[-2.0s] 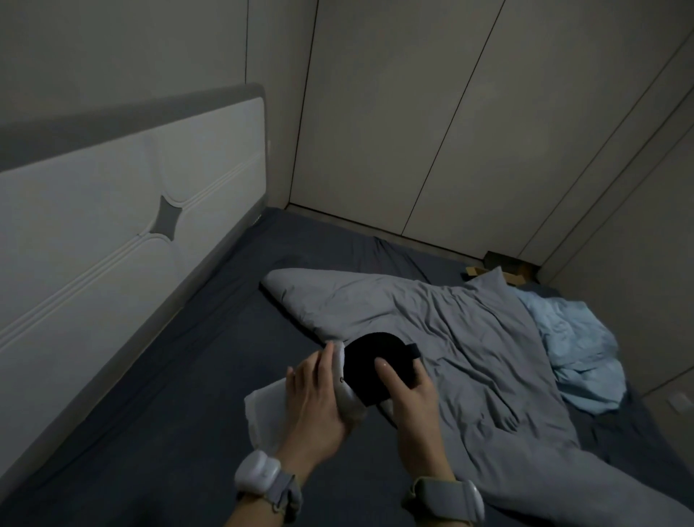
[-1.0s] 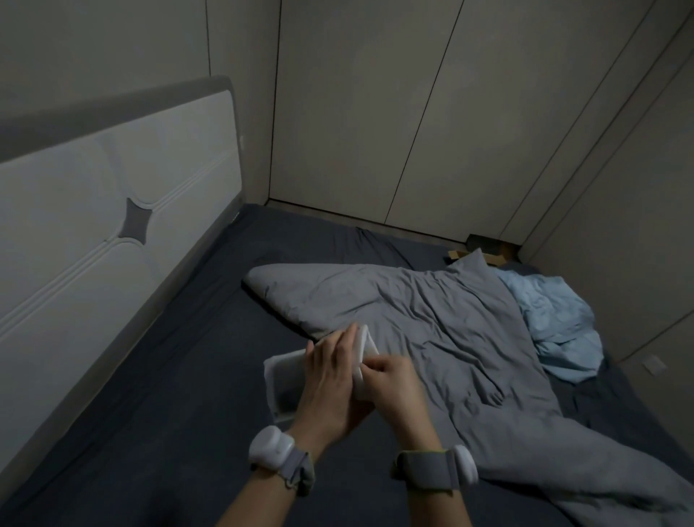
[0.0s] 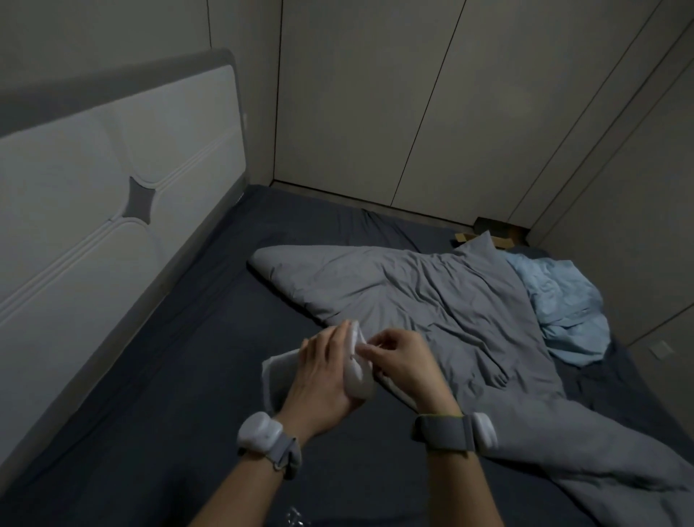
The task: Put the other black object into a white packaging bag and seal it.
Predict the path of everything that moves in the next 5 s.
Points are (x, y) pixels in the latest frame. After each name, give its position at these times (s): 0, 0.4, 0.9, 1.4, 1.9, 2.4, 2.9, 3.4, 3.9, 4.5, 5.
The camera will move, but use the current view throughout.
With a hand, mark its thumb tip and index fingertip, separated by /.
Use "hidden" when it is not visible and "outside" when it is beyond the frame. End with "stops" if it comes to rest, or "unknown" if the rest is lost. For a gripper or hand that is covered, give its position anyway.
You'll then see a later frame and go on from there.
white packaging bag with clear window: (293, 375) (216, 433) outside outside outside (297, 454) (272, 434) (293, 419) (301, 410) (363, 382) (360, 406)
black eye mask: (284, 378) (205, 436) outside outside outside hidden hidden hidden hidden (362, 396) (357, 416)
small clear packet of yellow earplugs: (295, 517) (295, 517) (295, 517) (295, 517) (299, 509) (317, 410) (334, 376) hidden hidden hidden hidden
left hand: (365, 384)/(347, 318) (292, 428)/(272, 366) (241, 523)/(231, 475) outside/(239, 517) outside/(257, 501) (322, 465)/(278, 407) (340, 407)/(312, 359) (371, 417)/(339, 353) (390, 429)/(353, 348) (383, 350)/(347, 311) (364, 328)/(363, 323)
right hand: (359, 347)/(369, 356) (317, 377)/(337, 342) (285, 498)/(294, 465) outside (292, 513)/(290, 506) (320, 420)/(337, 382) (331, 390)/(333, 384) (357, 393)/(355, 396) (361, 402)/(367, 426) (398, 341)/(399, 356) (409, 336)/(405, 347)

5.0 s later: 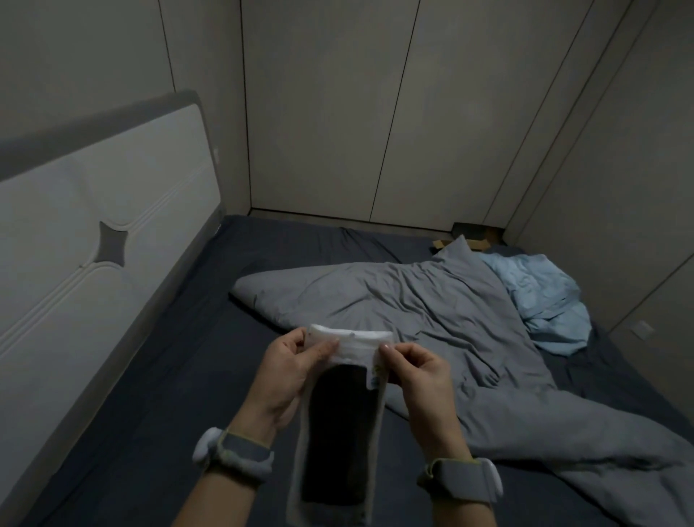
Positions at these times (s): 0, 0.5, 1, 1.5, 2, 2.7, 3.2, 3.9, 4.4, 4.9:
white packaging bag with clear window: (340, 422) (348, 432) (361, 426) (364, 425) (360, 427) (335, 425) (263, 423) (249, 398) (237, 444) outside
black eye mask: (338, 432) (348, 442) (363, 435) (365, 435) (360, 438) (334, 437) (262, 428) (239, 386) (225, 436) outside
left hand: (336, 343)/(337, 339) (351, 351)/(351, 341) (364, 347)/(361, 335) (361, 346)/(363, 342) (355, 345)/(357, 343) (303, 338)/(318, 346) (202, 338)/(217, 341) (199, 436)/(173, 388) outside/(115, 516) outside
right hand: (382, 346)/(379, 357) (374, 346)/(374, 358) (373, 343)/(368, 342) (376, 346)/(369, 342) (364, 350)/(358, 339) (356, 347)/(359, 352) (253, 377)/(281, 329) (221, 425)/(228, 360) (223, 484)/(214, 411) outside

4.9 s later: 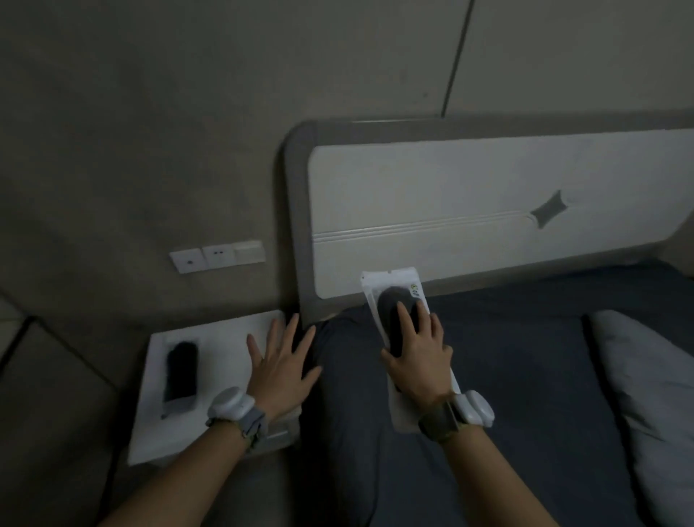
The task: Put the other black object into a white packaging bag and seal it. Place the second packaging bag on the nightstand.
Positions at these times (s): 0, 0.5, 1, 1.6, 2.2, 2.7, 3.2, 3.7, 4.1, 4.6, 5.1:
white packaging bag with clear window: (398, 339) (256, 340) (212, 357) (241, 367) (249, 357) stops
black eye mask: (395, 326) (249, 327) (205, 343) (236, 357) (246, 346) (249, 357) stops
left hand: (323, 363)/(312, 323) (175, 376)/(163, 338) (116, 381)/(103, 345) (163, 400)/(160, 382) (180, 435)/(183, 396) (187, 429)/(158, 394) (187, 424)/(154, 404) (190, 432)/(154, 403) (191, 432)/(151, 403) (189, 434)/(152, 407) (185, 429)/(156, 413)
right hand: (384, 351)/(402, 304) (234, 356)/(246, 304) (183, 373)/(199, 327) (221, 373)/(234, 345) (230, 362)/(244, 338) (244, 392)/(271, 367) (248, 412)/(278, 378) (248, 412)/(280, 380) (247, 411)/(278, 377) (247, 407)/(274, 373) (253, 400)/(273, 372)

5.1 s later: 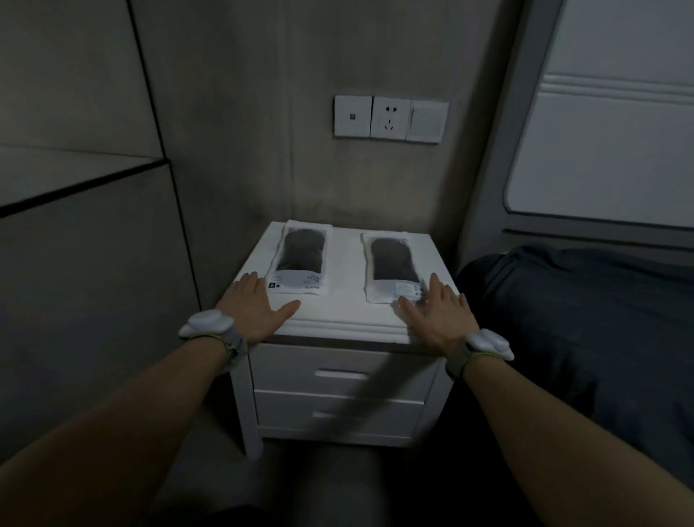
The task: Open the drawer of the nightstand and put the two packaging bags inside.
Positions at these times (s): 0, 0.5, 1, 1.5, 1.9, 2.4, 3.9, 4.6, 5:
white packaging bag with clear window: (393, 265) (393, 265) (393, 265) (393, 265) (393, 265) (393, 265) (378, 274) (390, 294) (386, 362)
black eye mask: (393, 260) (393, 260) (393, 260) (393, 260) (393, 260) (393, 260) hidden (385, 290) (374, 361)
white wooden nightstand drawer: (342, 373) (342, 373) (342, 371) (342, 388) (342, 394) (333, 467) (335, 483) stops
right hand: (403, 298)/(437, 273) (351, 344)/(343, 361) (364, 352)/(341, 358) (332, 380)/(333, 394) (341, 399)/(345, 362) (334, 434)/(343, 431) (352, 275)/(375, 257) (398, 321)/(400, 300) (419, 406)/(388, 358)

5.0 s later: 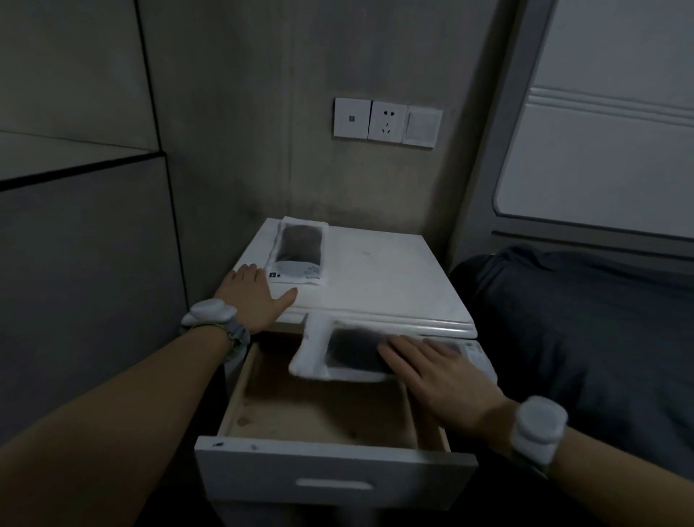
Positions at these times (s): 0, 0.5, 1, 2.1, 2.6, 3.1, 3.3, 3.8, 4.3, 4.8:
white packaging bag with clear window: (385, 351) (321, 382) (326, 382) (331, 359) stops
black eye mask: (374, 350) (311, 379) (324, 379) (331, 356) stops
white packaging bag with black item inside: (299, 250) (299, 250) (299, 250) (299, 249) (334, 255) (371, 269) (375, 276) (395, 312) (338, 388) (318, 416)
right hand: (420, 392)/(389, 345) (347, 405)/(314, 372) (317, 428)/(306, 410) (314, 294)/(313, 279) (345, 284)/(356, 294) (331, 287)/(347, 263) (344, 289)/(364, 272) (375, 328)/(374, 308) (342, 398)/(328, 370) (312, 440)/(302, 407)

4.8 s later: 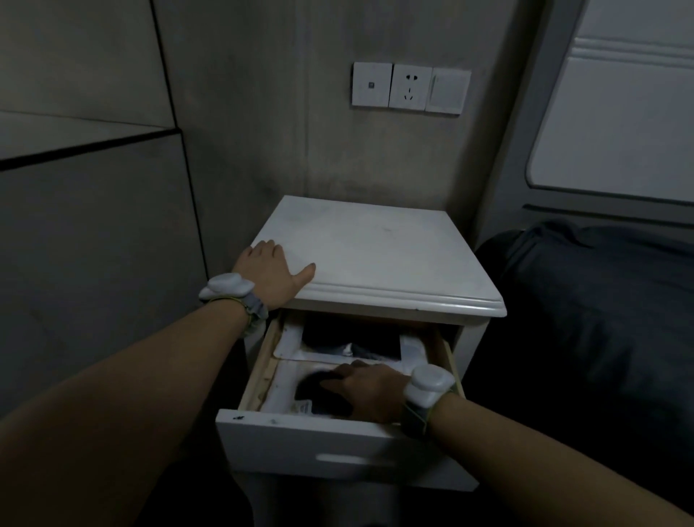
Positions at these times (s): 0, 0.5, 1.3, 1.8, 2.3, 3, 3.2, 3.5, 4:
white packaging bag with black item inside: (338, 392) (344, 393) (365, 352) (365, 352) hidden hidden hidden hidden hidden
white wooden nightstand drawer: (352, 453) (352, 453) (355, 415) (357, 385) (359, 353) (356, 338) stops
left hand: (312, 268)/(275, 258) (312, 268)/(275, 263) (313, 267)/(276, 263) (312, 268)/(275, 262) (312, 266)/(276, 262) (312, 266)/(276, 259) (312, 265)/(278, 260) (312, 265)/(277, 256) (321, 282)/(291, 244)
right hand: (332, 416)/(322, 383) (307, 401)/(306, 396) (368, 343)/(324, 426) (383, 310)/(335, 380) (378, 278)/(336, 335) (365, 270)/(339, 311) (339, 274)/(333, 311) (372, 291)/(386, 266) (372, 288)/(386, 270)

